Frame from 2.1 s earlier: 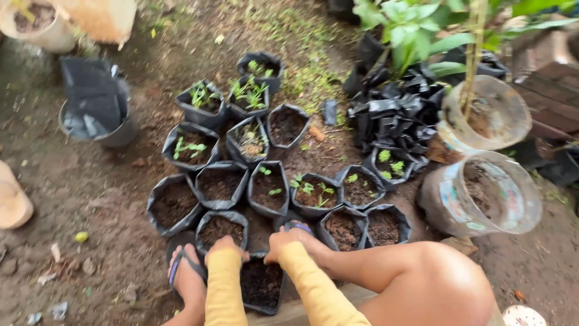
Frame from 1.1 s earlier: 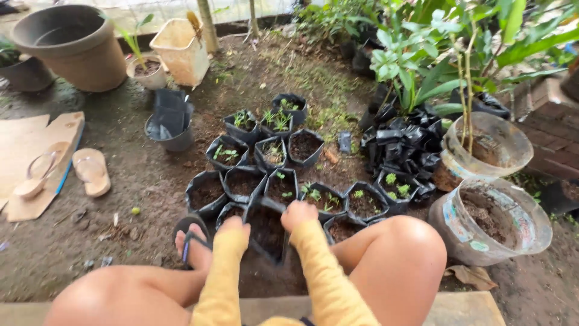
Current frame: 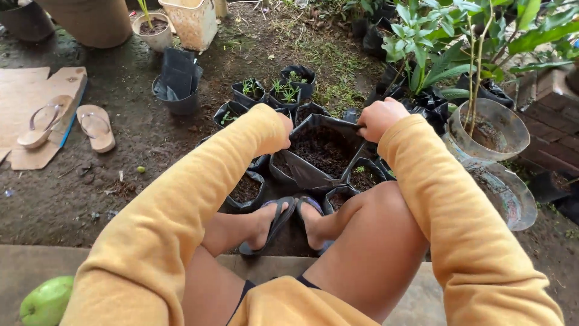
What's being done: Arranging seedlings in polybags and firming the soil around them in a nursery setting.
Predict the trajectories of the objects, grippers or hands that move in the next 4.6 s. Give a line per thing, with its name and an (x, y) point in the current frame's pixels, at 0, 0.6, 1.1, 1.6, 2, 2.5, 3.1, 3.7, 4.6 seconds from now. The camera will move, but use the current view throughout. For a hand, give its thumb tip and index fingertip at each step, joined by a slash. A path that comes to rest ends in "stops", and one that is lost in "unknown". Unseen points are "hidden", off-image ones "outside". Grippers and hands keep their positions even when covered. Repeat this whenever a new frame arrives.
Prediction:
black polybag of dark soil: (319, 154) (330, 124) (357, 128) (350, 128) stops
black polybag of reddish clumpy soil: (341, 198) (341, 198) (341, 198) (341, 198) (341, 198) (348, 198) (356, 195) (390, 142) (345, 119)
left hand: (287, 145)/(273, 140) (299, 113)/(291, 115) (337, 116)/(332, 119) (341, 137)/(335, 143) (330, 183)/(319, 190) (333, 188)/(325, 192) (337, 193)/(331, 197) (369, 124)/(362, 132) (330, 82)/(326, 92)
right hand: (360, 132)/(366, 132) (360, 118)/(364, 122) (386, 128)/(386, 134) (378, 147)/(379, 151) (367, 186)/(376, 191) (371, 192)/(374, 197) (381, 190)/(381, 194) (420, 151)/(425, 159) (384, 124)/(386, 128)

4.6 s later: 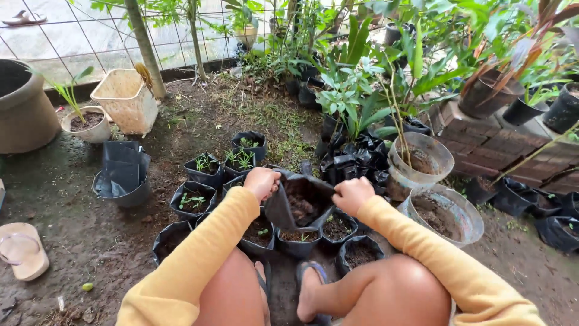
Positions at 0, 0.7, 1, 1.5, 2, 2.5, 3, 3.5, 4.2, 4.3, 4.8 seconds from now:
black polybag of reddish clumpy soil: (301, 202) (295, 212) (295, 212) (298, 176) (288, 142) stops
black polybag of brown soil: (360, 255) (360, 255) (360, 255) (360, 255) (360, 255) (360, 255) (360, 255) (360, 255) (361, 254) (362, 251) (380, 220)
left hand: (277, 172)/(276, 183) (270, 185)/(270, 195) (272, 193)/(270, 202) (277, 167)/(276, 172) (272, 141)/(272, 145) (273, 128)/(266, 129) (310, 155)/(309, 135) (306, 177)/(308, 166) (348, 242)/(336, 246) (348, 237)/(339, 242) (355, 205)/(354, 215)
right hand: (337, 198)/(340, 198) (325, 203)/(333, 208) (319, 206)/(329, 208) (322, 167)/(325, 171) (304, 128)/(309, 130) (304, 144)/(304, 141) (346, 131)/(329, 134) (388, 235)/(396, 233) (384, 247)/(385, 256) (384, 246)/(385, 255) (404, 218)/(407, 229)

